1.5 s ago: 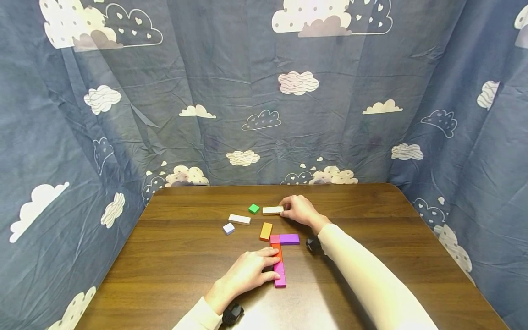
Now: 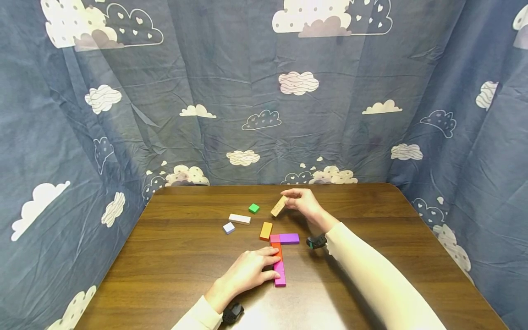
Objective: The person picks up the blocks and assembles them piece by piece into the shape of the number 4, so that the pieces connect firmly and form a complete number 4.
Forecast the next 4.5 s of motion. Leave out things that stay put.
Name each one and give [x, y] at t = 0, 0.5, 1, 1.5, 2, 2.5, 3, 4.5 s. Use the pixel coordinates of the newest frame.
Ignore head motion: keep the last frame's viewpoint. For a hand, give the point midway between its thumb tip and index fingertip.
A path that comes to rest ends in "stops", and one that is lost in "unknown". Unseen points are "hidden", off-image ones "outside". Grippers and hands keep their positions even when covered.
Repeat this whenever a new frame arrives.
cream rectangular block: [279, 206] [281, 213] [277, 219] [274, 222] stops
right hand: [291, 197] [292, 203] [286, 209] [281, 212] [280, 214] stops

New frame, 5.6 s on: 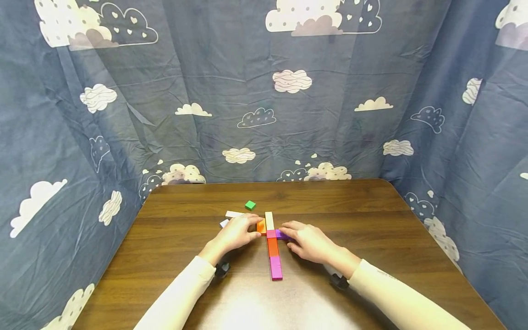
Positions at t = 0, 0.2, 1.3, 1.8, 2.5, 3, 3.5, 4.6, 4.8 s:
left hand: [269, 225] [270, 225] [270, 225] [271, 226] [261, 231] [261, 235] [265, 235] stops

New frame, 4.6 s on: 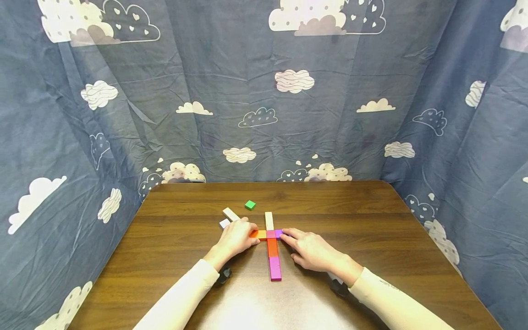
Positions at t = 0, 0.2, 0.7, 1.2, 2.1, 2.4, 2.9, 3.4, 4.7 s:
left hand: [266, 236] [266, 236] [266, 235] [266, 236] [261, 209] [260, 204] [260, 203] [260, 205] [256, 207]

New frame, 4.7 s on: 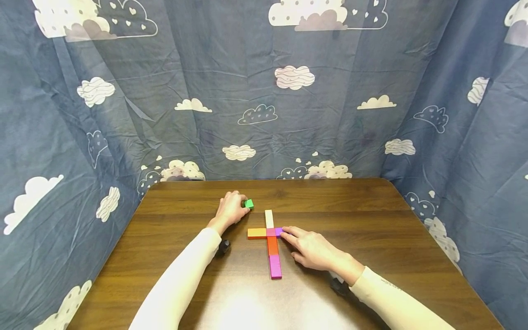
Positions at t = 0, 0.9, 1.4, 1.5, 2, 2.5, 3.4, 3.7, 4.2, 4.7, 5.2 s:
green square block: [249, 204] [246, 216] [243, 228] [243, 229] [243, 233] stops
left hand: [256, 205] [254, 216] [251, 228] [251, 229] [252, 234] [252, 234] [253, 234] [253, 229] [245, 218] [241, 209] [241, 211]

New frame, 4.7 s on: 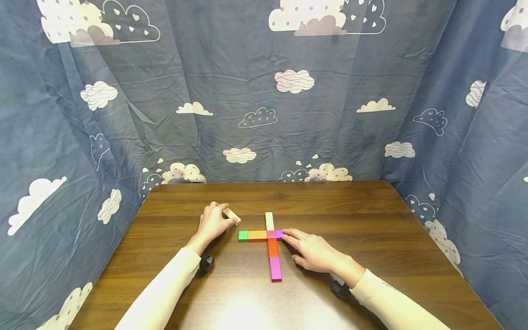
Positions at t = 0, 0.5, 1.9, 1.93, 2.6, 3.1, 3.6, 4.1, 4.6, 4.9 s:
white rectangular block: [233, 216] [233, 216] [236, 214] [236, 215] [238, 213] [241, 214] [241, 217] stops

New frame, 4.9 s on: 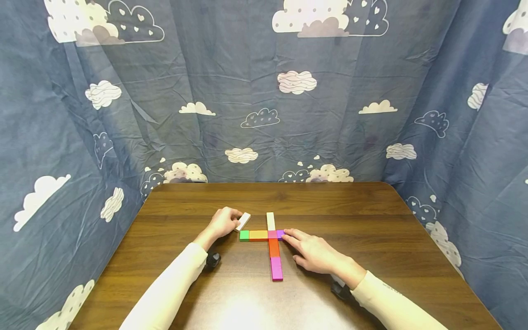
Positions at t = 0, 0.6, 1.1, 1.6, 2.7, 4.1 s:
left hand: [249, 218] [251, 219] [251, 219] [250, 218] [238, 220] [235, 225]

